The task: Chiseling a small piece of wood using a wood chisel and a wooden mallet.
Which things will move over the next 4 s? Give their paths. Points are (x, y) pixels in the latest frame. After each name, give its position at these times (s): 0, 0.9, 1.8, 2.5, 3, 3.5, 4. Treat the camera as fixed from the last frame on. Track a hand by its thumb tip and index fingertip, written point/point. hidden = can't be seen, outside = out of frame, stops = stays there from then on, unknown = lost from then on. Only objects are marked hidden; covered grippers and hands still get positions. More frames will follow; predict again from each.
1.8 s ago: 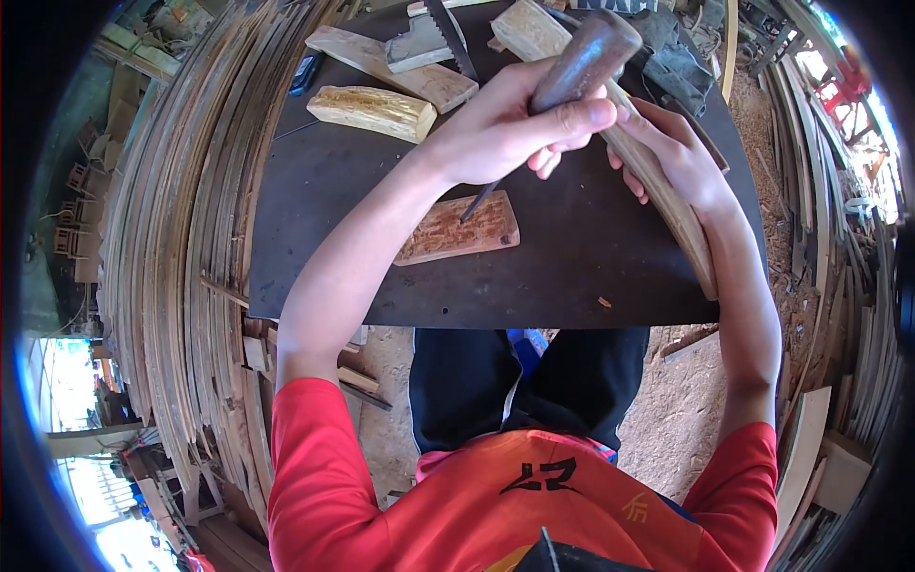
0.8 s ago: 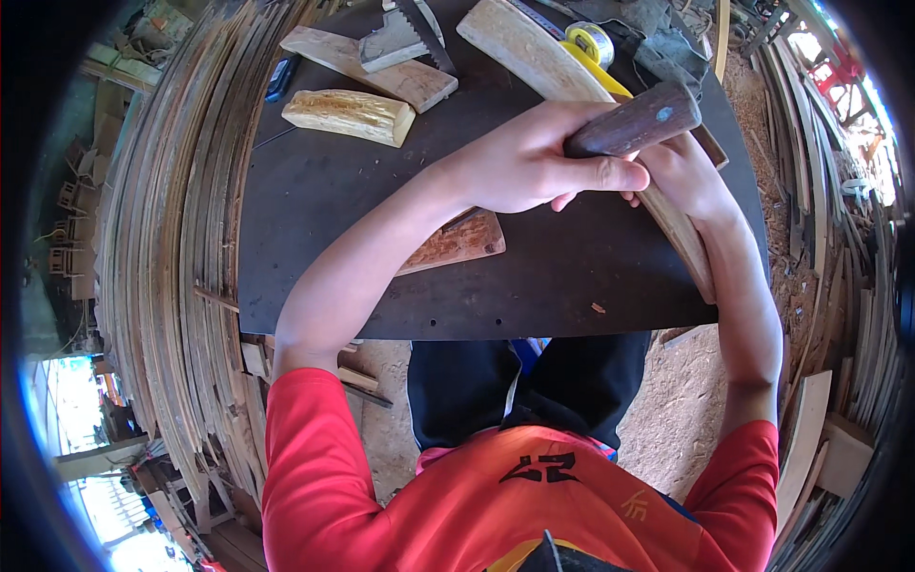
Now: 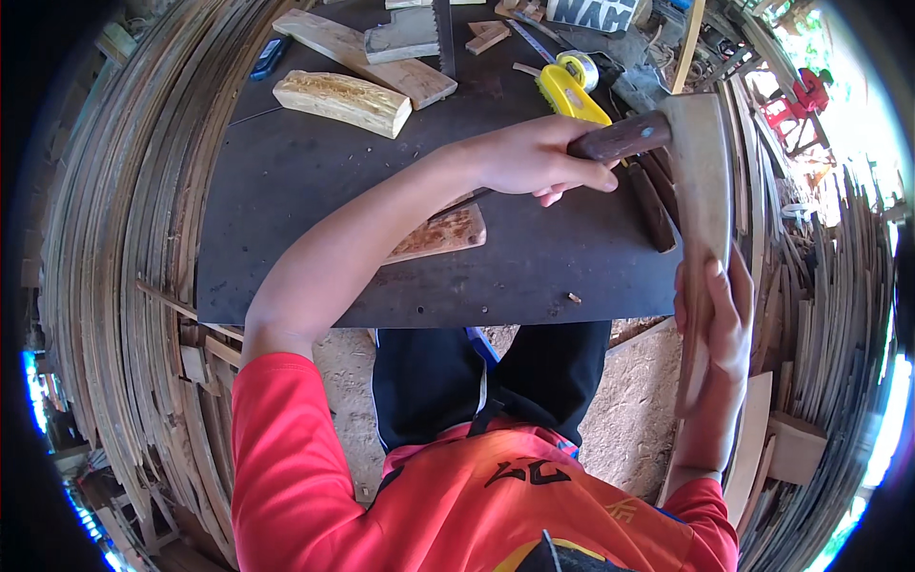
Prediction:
wood chisel with dark handle: (575, 152) (545, 138) (508, 99) (547, 130) (553, 146) (525, 160) (455, 117)
long wooden club mallet: (705, 236) (733, 260) (648, 244) (701, 240) (706, 230) (717, 226) (630, 225)
left hand: (614, 185)/(602, 176) (591, 161)/(582, 157) (562, 94)/(539, 117) (607, 148)/(595, 151) (607, 169)/(597, 166) (565, 189)/(561, 181) (490, 35)/(485, 70)
right hand: (730, 251)/(704, 239) (745, 257)/(712, 260) (658, 250)/(635, 241) (714, 253)/(686, 246) (730, 246)/(709, 241) (723, 213)/(694, 220) (644, 216)/(619, 221)

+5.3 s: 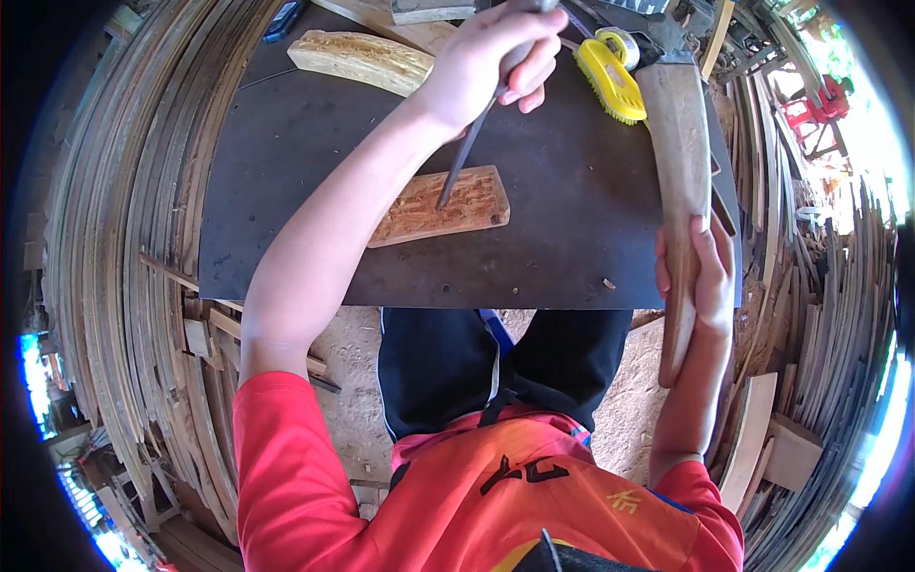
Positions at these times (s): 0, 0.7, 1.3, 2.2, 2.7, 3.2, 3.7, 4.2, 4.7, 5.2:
wood chisel with dark handle: (499, 86) (488, 68) (487, 69) (481, 79) (488, 81) (548, 79) (575, 97) (579, 103) (558, 91) (571, 143)
long wooden club mallet: (686, 207) (670, 208) (671, 207) (670, 207) (672, 207) (766, 183) (725, 144) (749, 168) (736, 180) (756, 199)
left hand: (555, 18)/(554, 53) outside/(541, 14) outside/(530, 7) outside/(514, 20) outside/(545, 15) (619, 62)/(631, 55) (634, 110)/(630, 108) (633, 121)/(621, 122) (620, 109)/(612, 108) (618, 170)/(603, 160)
right hand: (704, 207)/(674, 211) (685, 206)/(654, 209) (689, 208)/(656, 210) (691, 208)/(655, 211) (693, 209)/(656, 210) (780, 181)/(734, 187) (767, 133)/(731, 156) (757, 165)/(726, 183) (759, 175)/(726, 181) (753, 200)/(728, 209)

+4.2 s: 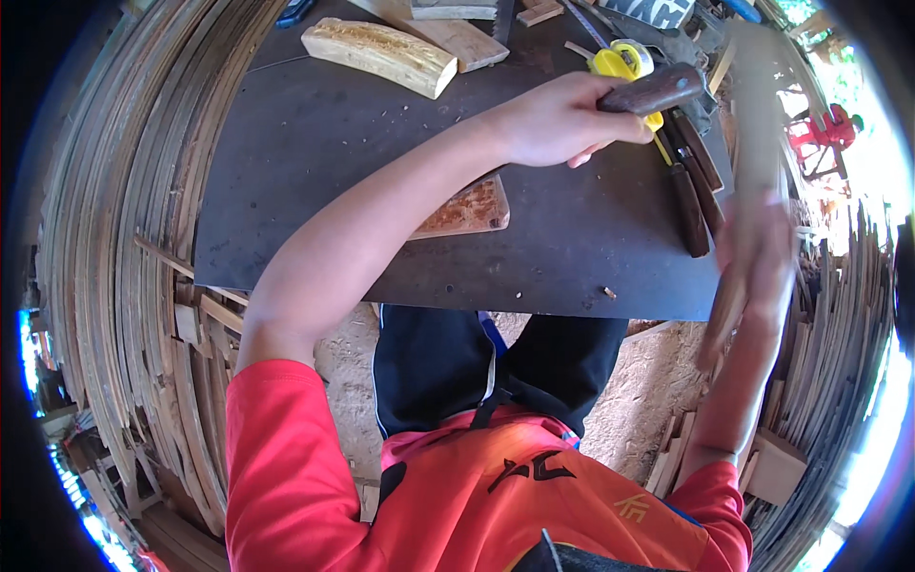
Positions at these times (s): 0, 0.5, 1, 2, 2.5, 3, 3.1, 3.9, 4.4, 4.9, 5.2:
wood chisel with dark handle: (593, 113) (575, 99) (583, 151) (507, 98) (506, 97) (479, 113) (479, 114) (528, 105) (569, 102) (528, 117) (516, 120)
long wooden club mallet: (755, 189) (742, 200) (759, 219) (682, 222) (681, 222) (680, 221) (680, 221) (724, 205) (772, 214) (727, 215) (727, 216)
left hand: (646, 136)/(633, 135) (635, 122)/(626, 120) (627, 183)/(612, 171) (574, 21)/(575, 48) (603, 76)/(598, 75) (575, 16)/(581, 35) (573, 16)/(576, 35) (615, 91)/(639, 78) (622, 117)/(611, 119) (608, 123)/(602, 125) (594, 126)/(579, 130)
right hand: (764, 187)/(731, 202) (765, 197)/(731, 200) (756, 220)/(730, 227) (700, 219)/(666, 227) (700, 218)/(665, 228) unknown

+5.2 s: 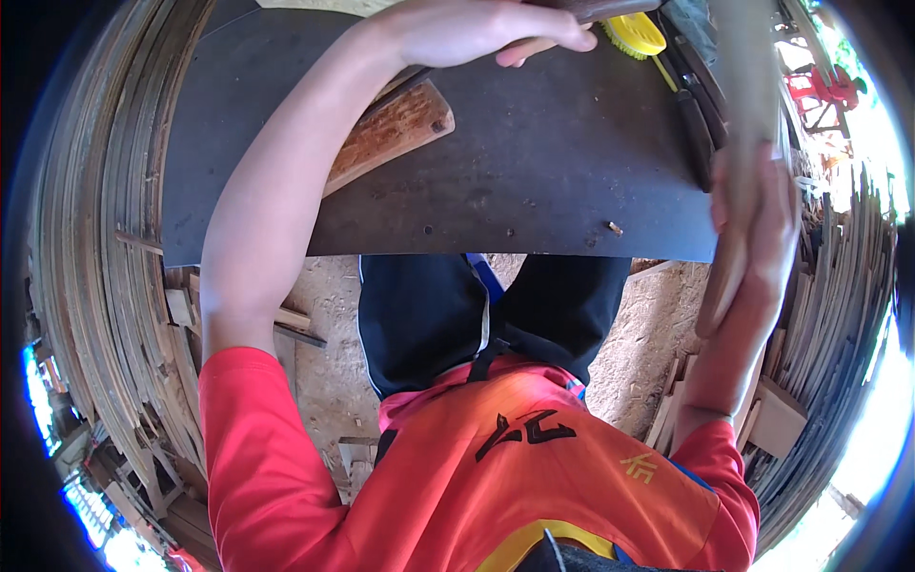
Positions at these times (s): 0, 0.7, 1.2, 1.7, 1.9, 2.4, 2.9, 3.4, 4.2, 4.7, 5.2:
wood chisel with dark handle: (500, 31) (432, 13) outside outside outside (562, 6) (568, 20) (418, 0) outside outside outside
long wooden club mallet: (746, 150) (675, 135) (668, 131) (677, 132) (775, 121) (748, 100) (755, 140) (693, 135) (667, 139) stops
left hand: (594, 36)/(577, 43) outside outside outside outside (657, 32)/(624, 38) (628, 45)/(625, 31) outside outside outside outside
right hand: (777, 142)/(734, 148) (701, 120)/(656, 139) (692, 119)/(649, 130) (695, 122)/(660, 130) (789, 119)/(740, 108) (786, 114)/(743, 115) (762, 147)/(724, 148) (712, 137)/(673, 141) (688, 134)/(646, 143) stops

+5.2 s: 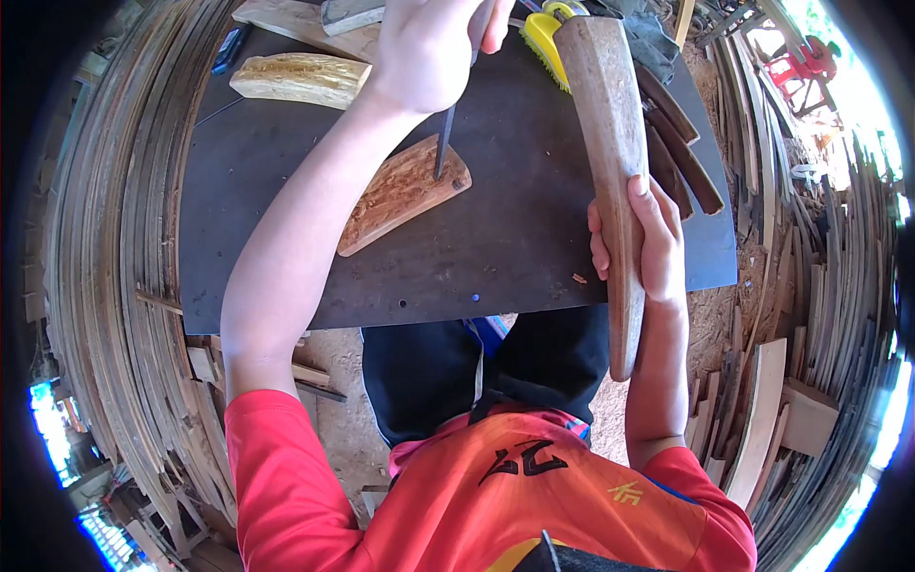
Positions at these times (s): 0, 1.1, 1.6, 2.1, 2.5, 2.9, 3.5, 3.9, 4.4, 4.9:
wood chisel with dark handle: (463, 64) (533, 72) (525, 76) (522, 80) (508, 83) (515, 83) (501, 85) (509, 77) (514, 87) (455, 91)
long wooden club mallet: (619, 179) (780, 156) (775, 132) (783, 142) (767, 145) (786, 159) (752, 144) (740, 147) (726, 153) (710, 154)
left hand: outside (632, 30)/(620, 41) (627, 24)/(622, 34) (623, 33)/(618, 42) (615, 28)/(596, 40) (610, 34)/(586, 48) (599, 37)/(583, 53) (590, 51)/(595, 64) (597, 74)/(570, 97) outside
right hand: (638, 169)/(600, 182) (800, 137)/(749, 143) (790, 90)/(774, 96) (789, 112)/(762, 125) (776, 115)/(752, 135) (766, 121)/(739, 148) (755, 137)/(730, 148) (755, 131)/(727, 154) (737, 131)/(713, 155) (736, 136)/(692, 148)

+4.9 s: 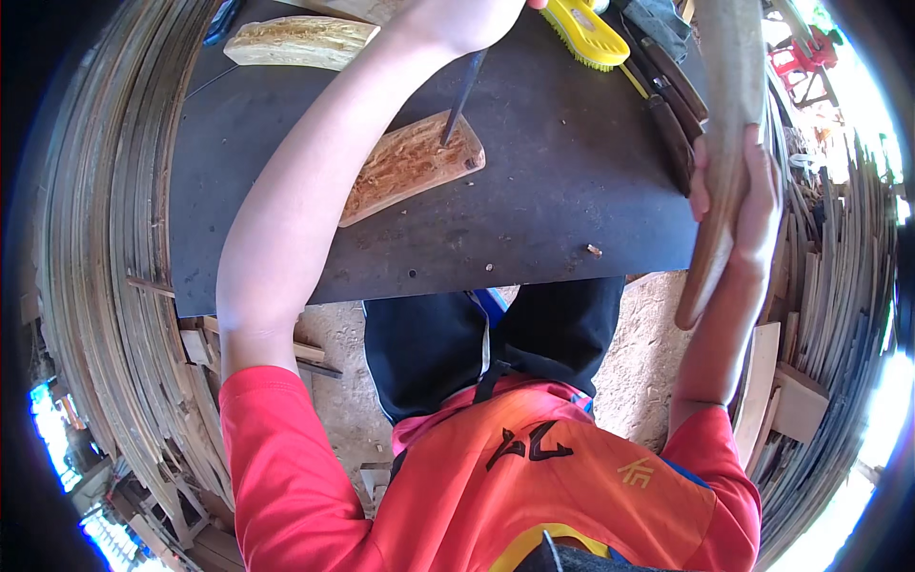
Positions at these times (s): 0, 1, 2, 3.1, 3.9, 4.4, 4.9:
wood chisel with dark handle: (480, 50) (516, 54) (556, 47) (551, 53) (571, 69) (576, 76) outside
long wooden club mallet: (729, 136) (842, 168) (807, 146) (740, 139) (733, 148) (749, 160) (686, 159)
left hand: outside outside outside/(640, 11) (654, 14)/(623, 42) (655, 55)/(632, 66) (653, 77)/(614, 84) unknown
right hand: (756, 121)/(711, 129) (856, 120)/(811, 111) (851, 140)/(808, 142) (771, 134)/(737, 158) (763, 138)/(731, 170) (754, 150)/(723, 173) (708, 163)/(671, 164)

